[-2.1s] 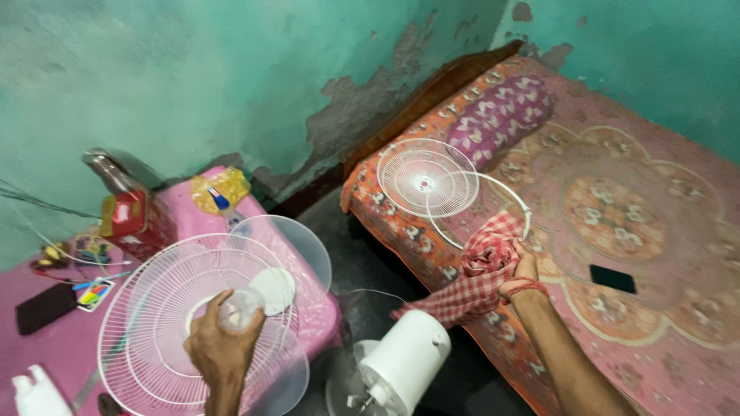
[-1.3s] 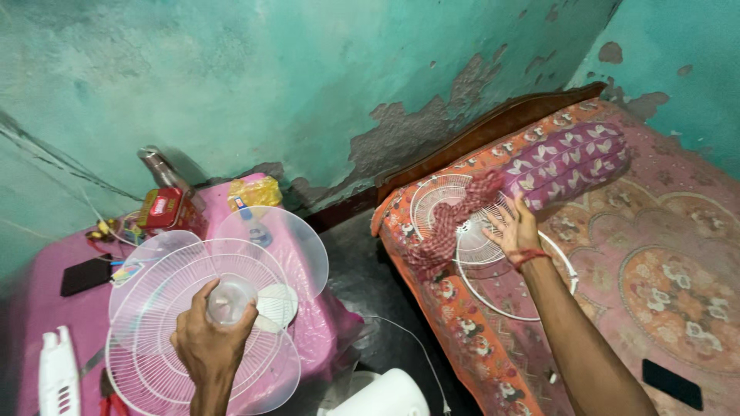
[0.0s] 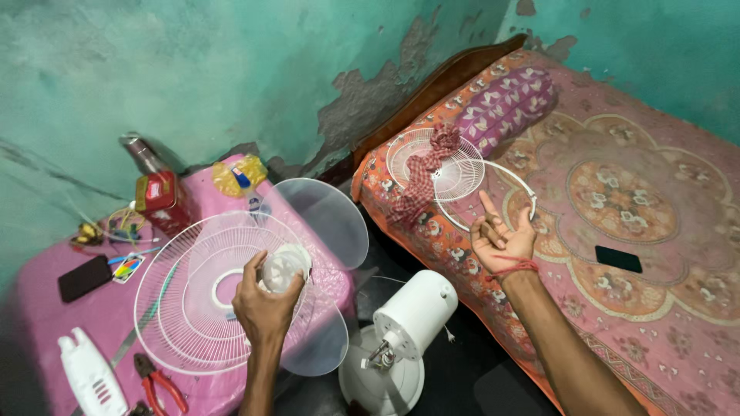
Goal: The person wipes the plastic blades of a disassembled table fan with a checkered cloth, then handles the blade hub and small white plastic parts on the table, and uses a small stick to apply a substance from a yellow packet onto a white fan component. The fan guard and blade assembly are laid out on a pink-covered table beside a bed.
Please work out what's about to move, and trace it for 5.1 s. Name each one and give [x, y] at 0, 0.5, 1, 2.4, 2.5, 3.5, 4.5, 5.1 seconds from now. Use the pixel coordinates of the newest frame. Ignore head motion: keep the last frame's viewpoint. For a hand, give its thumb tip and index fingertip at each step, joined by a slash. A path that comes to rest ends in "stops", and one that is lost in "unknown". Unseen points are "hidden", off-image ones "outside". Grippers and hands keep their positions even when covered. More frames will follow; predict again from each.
translucent three-blade fan propeller: [281, 272] [295, 293] [279, 329] [128, 400] [128, 385] [149, 312] [186, 293] [239, 260]
left hand: [298, 274]/[261, 251] [316, 299]/[271, 266] [297, 339]/[243, 311] [147, 400]/[95, 382] [154, 382]/[99, 364] [172, 313]/[125, 291] [208, 295]/[147, 269] [258, 258]/[198, 242]
right hand: [532, 206]/[482, 197] [488, 225]/[473, 197] [459, 274]/[507, 214] [361, 291]/[403, 239] [350, 270]/[383, 219] [332, 236]/[357, 181] [440, 244]/[484, 195] [472, 183]/[499, 151]

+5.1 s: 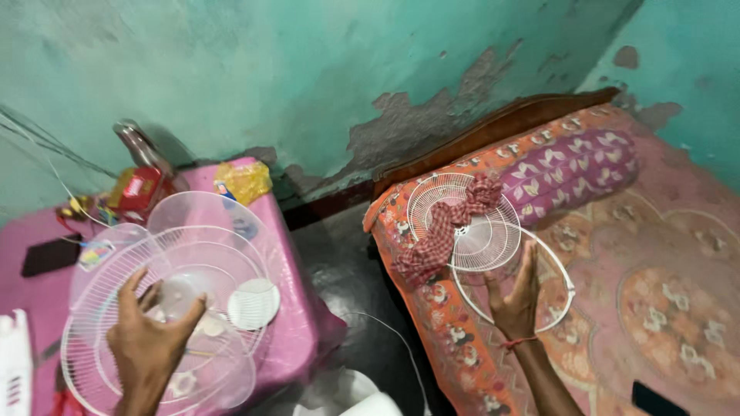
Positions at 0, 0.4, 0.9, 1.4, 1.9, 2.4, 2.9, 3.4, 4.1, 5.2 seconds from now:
translucent three-blade fan propeller: [179, 298] [193, 312] [187, 344] [155, 353] [15, 412] outside outside outside outside [42, 269]
red checkered cloth: [445, 225] [445, 225] [449, 223] [459, 215] [418, 195] [296, 333] [241, 329] [227, 263] [212, 306] [233, 313]
left hand: [202, 300]/[138, 268] [215, 317]/[148, 293] [210, 344]/[140, 330] [184, 349]/[105, 337] [55, 403]/outside outside outside outside outside [59, 279]/[18, 236]
right hand: [485, 272]/[531, 241] [446, 267]/[442, 267] [436, 263]/[431, 262] [445, 233]/[450, 224] [440, 152]/[438, 142] [306, 251]/[305, 235] [223, 248]/[223, 229] [194, 170]/[184, 149] [294, 242]/[297, 245] [278, 337]/[272, 333]

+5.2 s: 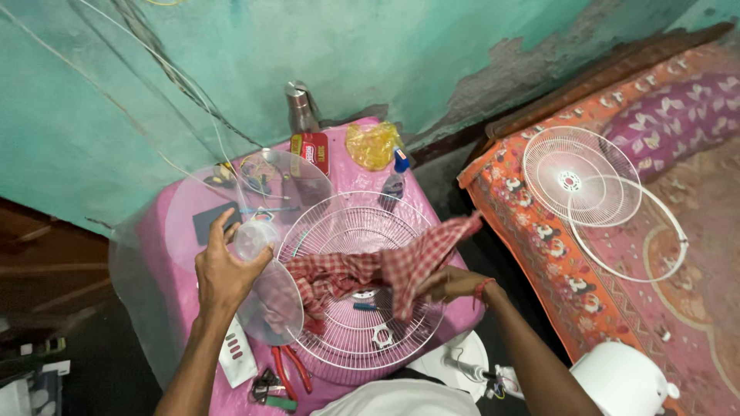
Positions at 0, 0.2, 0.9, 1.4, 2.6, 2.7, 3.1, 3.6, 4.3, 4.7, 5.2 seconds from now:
translucent three-blade fan propeller: [254, 239] [259, 237] [257, 251] [261, 254] [302, 236] [308, 236] [321, 238] [323, 239] [321, 297] stops
red checkered cloth: [376, 272] [374, 273] [372, 275] [372, 274] [396, 262] [398, 260] [402, 264] [406, 261] [394, 264] stops
left hand: [270, 248]/[228, 208] [273, 247]/[234, 207] [272, 259]/[231, 218] [278, 262]/[234, 221] [314, 243]/[287, 203] [319, 248]/[295, 204] [333, 251]/[314, 202] [332, 252]/[319, 205] [343, 202]/[357, 220] stops
right hand: [432, 294]/[421, 290] [451, 254]/[449, 248] [452, 247]/[445, 236] [437, 243]/[447, 234] [449, 207]/[437, 187] [442, 204]/[431, 183] [408, 208]/[405, 196] [413, 199]/[412, 210] [390, 206]/[388, 224] [392, 205]/[387, 223] [394, 212]/[387, 214]

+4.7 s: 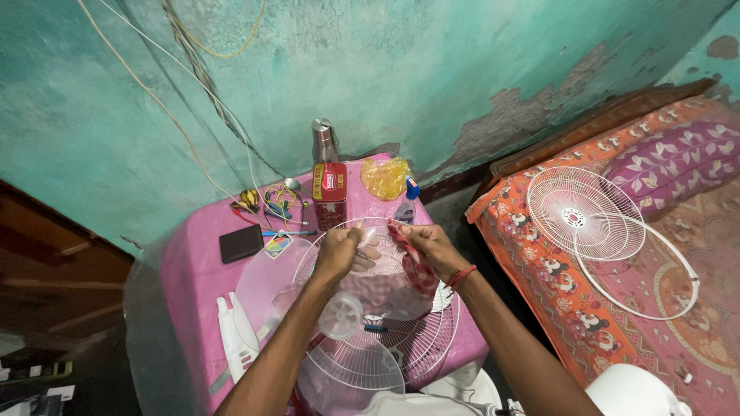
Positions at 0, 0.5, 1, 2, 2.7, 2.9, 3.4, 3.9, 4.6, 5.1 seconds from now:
translucent three-blade fan propeller: [340, 315] [337, 312] [337, 316] [373, 282] [381, 301] [386, 302] [390, 310] [389, 315] [393, 320] [391, 314]
red checkered cloth: [405, 287] [406, 283] [406, 288] [411, 301] [335, 291] [338, 291] [388, 270] [378, 284] [378, 288] [383, 278]
left hand: [358, 226]/[372, 243] [356, 222]/[369, 239] [354, 224]/[365, 240] [301, 220]/[311, 226] [323, 216]/[333, 226] [326, 214]/[337, 227] [336, 220]/[346, 233] [338, 230]/[347, 240] [344, 236]/[351, 247] [343, 228]/[350, 238]
right hand: [405, 228]/[400, 245] [407, 234]/[400, 236] [411, 230]/[407, 223] [460, 229]/[446, 229] [348, 233]/[342, 229] [353, 223]/[352, 203] [384, 187]/[377, 190] [367, 235]/[364, 234] [362, 232]/[371, 245] [377, 196]/[367, 207]

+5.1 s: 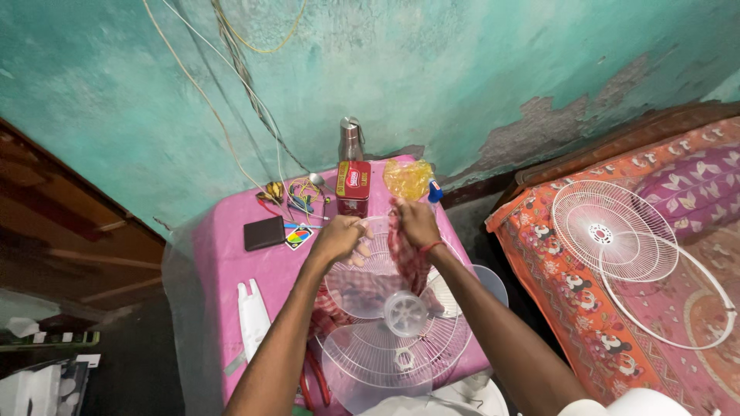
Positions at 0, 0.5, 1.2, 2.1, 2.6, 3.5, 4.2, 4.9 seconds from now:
translucent three-blade fan propeller: [405, 313] [401, 310] [403, 312] [401, 320] [410, 337] [434, 341] [455, 270] [445, 269]
red checkered cloth: [399, 277] [399, 277] [399, 276] [385, 285] [378, 293] [398, 293] [420, 292] [416, 293]
left hand: [363, 224]/[369, 236] [358, 222]/[366, 233] [359, 223]/[367, 234] [358, 229]/[364, 242] [370, 241]/[378, 255] [390, 242]/[398, 258] [358, 267]/[343, 263] [338, 249]/[360, 249]
right hand: [399, 196]/[388, 206] [394, 223]/[395, 219] [391, 218]/[384, 228] [380, 231]/[377, 224] [391, 231]/[403, 249] [416, 232]/[419, 251] [512, 179]/[501, 193] [540, 215]/[525, 222]

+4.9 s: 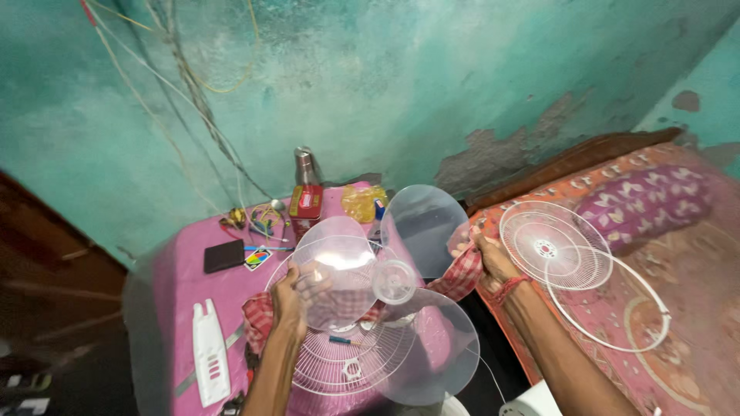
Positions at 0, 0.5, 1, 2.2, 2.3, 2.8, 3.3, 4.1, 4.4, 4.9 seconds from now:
translucent three-blade fan propeller: [393, 281] [399, 272] [400, 257] [371, 284] [360, 276] [350, 262] [366, 258] [350, 261] [339, 254] [203, 304]
red checkered cloth: [370, 306] [394, 305] [412, 308] [393, 321] [393, 322] [401, 321] [389, 319] [399, 313] [412, 317] [384, 313]
left hand: [291, 265]/[314, 265] [299, 243]/[323, 248] [294, 243]/[317, 244] [254, 287]/[281, 282] [241, 292]/[268, 283] [230, 299]/[257, 285] [247, 292]/[273, 280] [234, 306]/[259, 291] [222, 306]/[246, 290] outside/[155, 392]
right hand: [476, 227]/[465, 235] [507, 219]/[501, 222] [484, 198]/[479, 193] [427, 204]/[423, 204] [441, 195]/[432, 193] [418, 229]/[411, 213] [415, 204]/[414, 192] [448, 192]/[443, 188] [451, 189]/[448, 179] [422, 249]/[419, 223]

